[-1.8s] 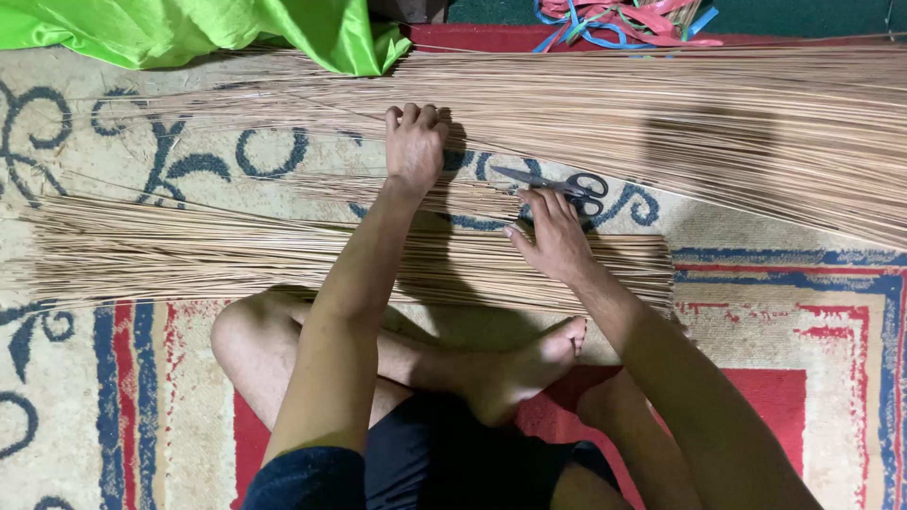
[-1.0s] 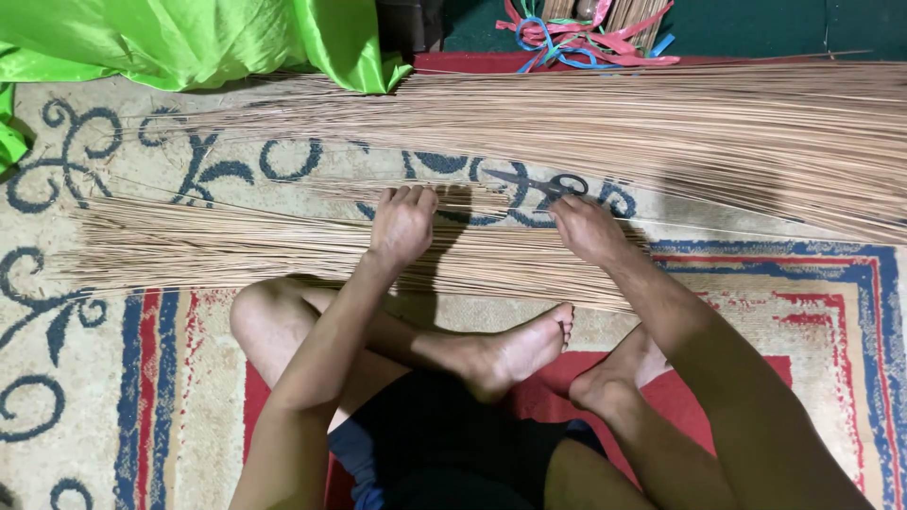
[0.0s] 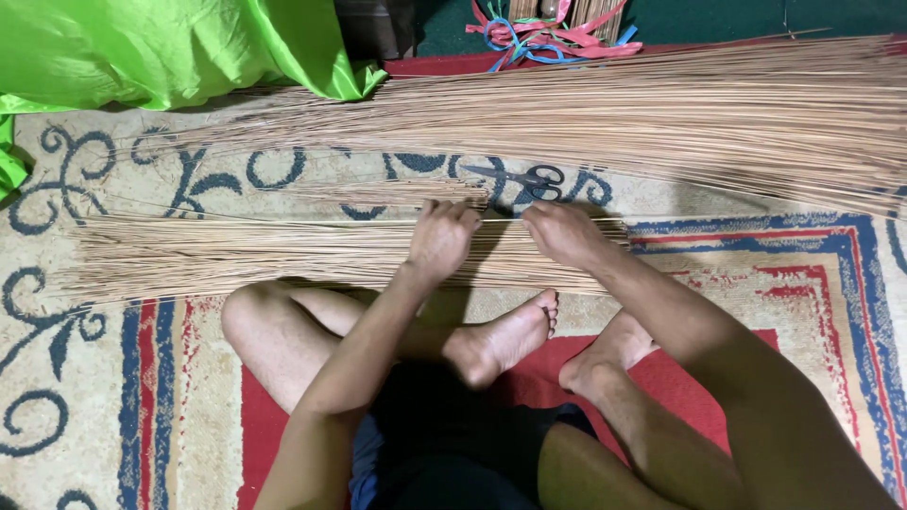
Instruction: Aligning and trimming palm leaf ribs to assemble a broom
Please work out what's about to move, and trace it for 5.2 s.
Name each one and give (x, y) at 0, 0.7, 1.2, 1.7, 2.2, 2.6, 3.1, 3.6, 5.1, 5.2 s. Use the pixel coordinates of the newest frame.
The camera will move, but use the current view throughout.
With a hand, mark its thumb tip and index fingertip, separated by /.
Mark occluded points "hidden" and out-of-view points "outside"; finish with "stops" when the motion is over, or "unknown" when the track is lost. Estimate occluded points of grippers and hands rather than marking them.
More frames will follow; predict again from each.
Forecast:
thin palm leaf rib: (453, 218) (395, 220) (354, 234) (348, 234) (361, 233) (356, 229) (361, 220) (368, 227) (462, 222) (463, 222)
left hand: (479, 224)/(474, 223) (438, 224)/(432, 222) (472, 233)/(478, 233) (474, 228)/(471, 231) (481, 229)/(477, 231) (480, 229)/(474, 231) (471, 214)/(469, 212) (471, 214)/(477, 212) (478, 231)/(486, 230) (494, 229)/(500, 228)
right hand: (529, 229)/(525, 225) (579, 224)/(578, 222) (558, 232)/(555, 229) (611, 230)/(609, 227) (615, 238)/(613, 234) (609, 240)/(610, 231) (631, 198)/(636, 191) (636, 182)/(655, 166) (555, 233)/(544, 231) (533, 234)/(527, 231)

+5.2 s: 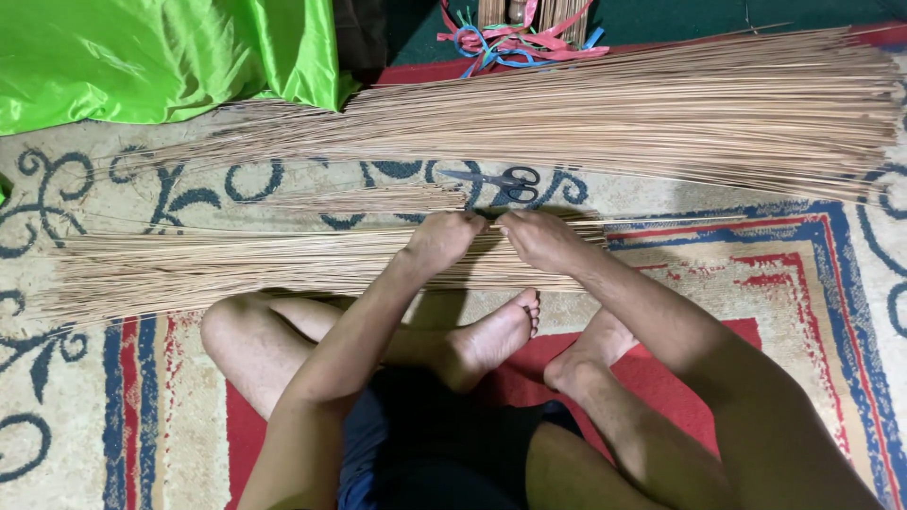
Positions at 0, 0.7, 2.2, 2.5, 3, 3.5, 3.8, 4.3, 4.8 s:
black-handled scissors: (495, 180) (495, 180) (495, 180) (495, 180) (495, 180) (495, 180) (492, 179) (493, 176) (458, 172)
thin palm leaf rib: (439, 227) (471, 231) (535, 245) (534, 245) (530, 242) (525, 239) (514, 233) (500, 227) (497, 230)
left hand: (471, 232)/(477, 231) (471, 242)/(474, 236) (467, 251)/(474, 249) (444, 242)/(446, 247) (443, 244)/(438, 248) (444, 227)/(448, 217) (442, 223)/(443, 212) (442, 213)/(444, 201) (450, 214)/(450, 200)
right hand: (508, 235)/(502, 232) (500, 240)/(495, 237) (490, 250)/(489, 256) (489, 247)/(491, 252) (481, 228)/(477, 239) (477, 231)/(470, 244) (523, 196)/(529, 183) (529, 196)/(530, 179) (468, 202)/(500, 177)

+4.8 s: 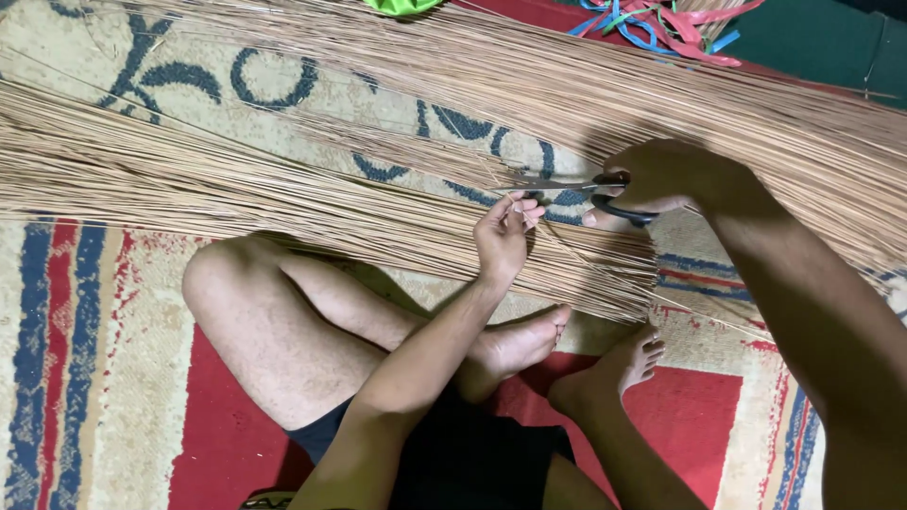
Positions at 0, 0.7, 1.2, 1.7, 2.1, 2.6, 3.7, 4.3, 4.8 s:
black-handled scissors: (578, 186) (562, 181) (560, 182) (545, 182) (536, 187) (535, 189) (568, 175) stops
thin palm leaf rib: (567, 245) (560, 242) (560, 243) (564, 243) (567, 238) (627, 269) (684, 286) (724, 336) (682, 304)
left hand: (517, 207)/(522, 192) (523, 208)/(530, 190) (523, 207)/(530, 191) (518, 208)/(526, 193) (514, 210)/(523, 197) (521, 208)/(530, 199) (452, 169)/(458, 155) (485, 265)/(522, 225) (421, 229)/(437, 209)
right hand: (581, 229)/(613, 202) (578, 208)/(605, 190) (578, 203)/(607, 186) (562, 211)/(595, 182) (558, 204)/(572, 179) (561, 199)/(582, 183) (575, 231)/(564, 238) (533, 259)/(522, 259) (590, 280)/(580, 273)

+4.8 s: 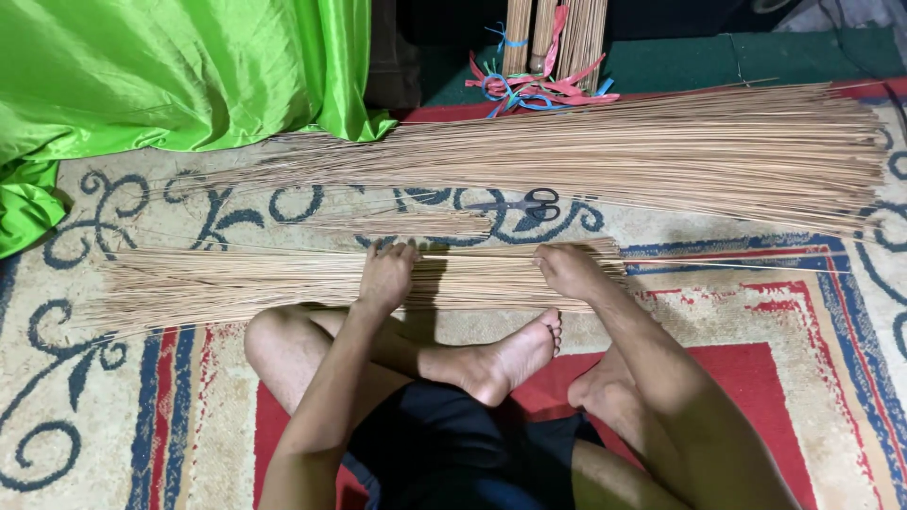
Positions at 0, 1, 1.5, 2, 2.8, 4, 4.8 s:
thin palm leaf rib: (624, 261) (524, 265) hidden hidden hidden hidden hidden
left hand: (404, 263)/(413, 247) (427, 266)/(435, 261) (448, 277)/(459, 269) (449, 278)/(458, 277) (454, 276)/(460, 269) (463, 211)/(459, 207) (462, 183)/(460, 185)
right hand: (542, 264)/(536, 263) (541, 270)/(535, 268) (537, 273)/(533, 268) (549, 276)/(544, 269) (547, 276)/(539, 266) (533, 232)/(539, 204) (524, 212)/(528, 187)

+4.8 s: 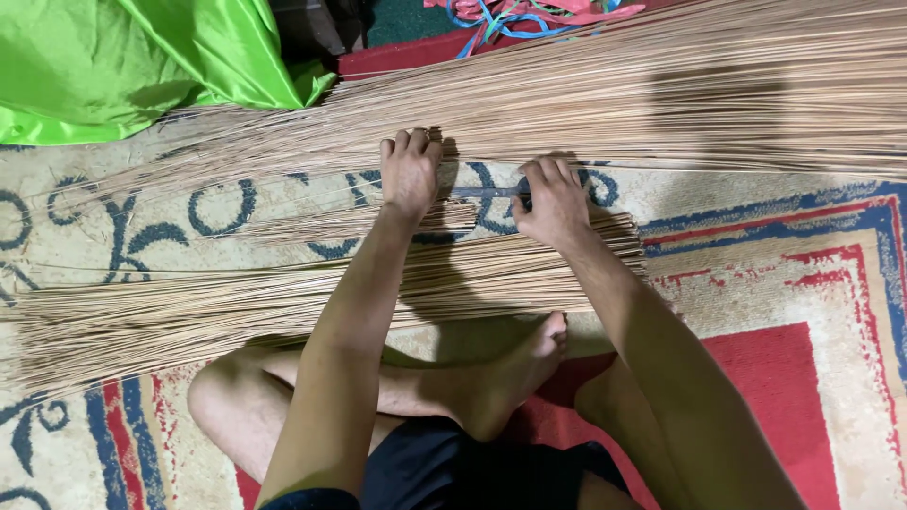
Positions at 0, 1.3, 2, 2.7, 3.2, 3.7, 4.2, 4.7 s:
thin palm leaf rib: hidden (481, 261) (482, 267) (456, 276) (343, 283) (333, 288) (324, 293) (321, 293)
left hand: (434, 161)/(432, 163) (415, 278)/(421, 273) (428, 287)/(434, 284) (450, 289)/(457, 281) (397, 282)/(398, 278) (429, 281)/(429, 277) stops
right hand: (518, 202)/(522, 170) (499, 273)/(502, 269) (512, 277)/(513, 270) (502, 282)/(503, 275) (581, 260)/(581, 252) (624, 262)/(619, 257) (613, 263)/(610, 252) (613, 264)/(609, 255)

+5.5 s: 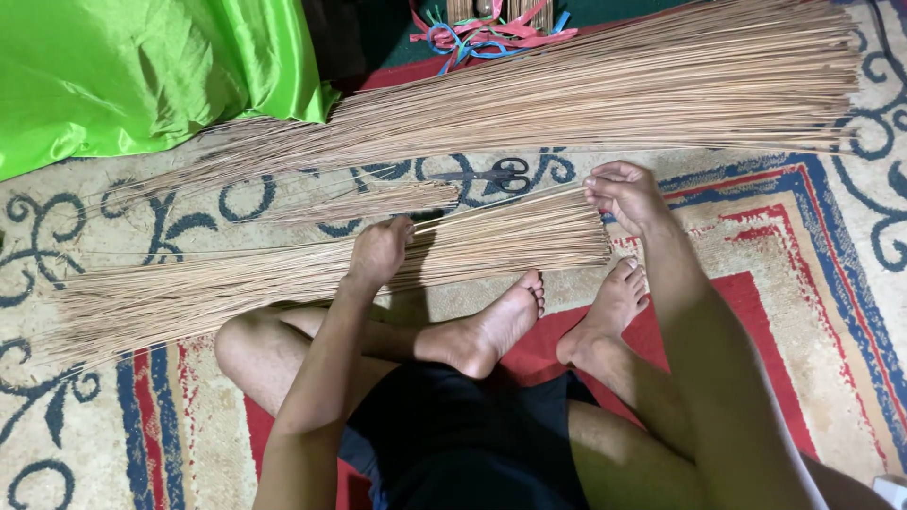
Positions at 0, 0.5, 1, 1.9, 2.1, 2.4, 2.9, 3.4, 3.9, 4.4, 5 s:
thin palm leaf rib: (329, 252) (338, 253) (341, 250) (360, 239) (381, 240) (399, 231) (447, 225) (496, 222) (542, 227) (587, 214) (560, 228)
left hand: (408, 233)/(412, 232) (402, 236)/(408, 229) (409, 231)/(412, 229) (425, 226)/(422, 230) (436, 235)/(438, 238) (455, 241)/(457, 246) (411, 242)/(421, 241) (407, 246)/(413, 244) (443, 243)/(454, 240) (411, 240)/(418, 239) (442, 241)/(447, 236)
right hand: (589, 183)/(593, 172) (587, 166)/(608, 145) (590, 169)/(612, 152) (617, 162)/(637, 162) (555, 168)/(564, 152) (483, 236)/(475, 233) (514, 234)/(509, 229) (530, 228)/(522, 225) (489, 240)/(478, 236) (565, 226)/(556, 224) (467, 241)/(461, 241)

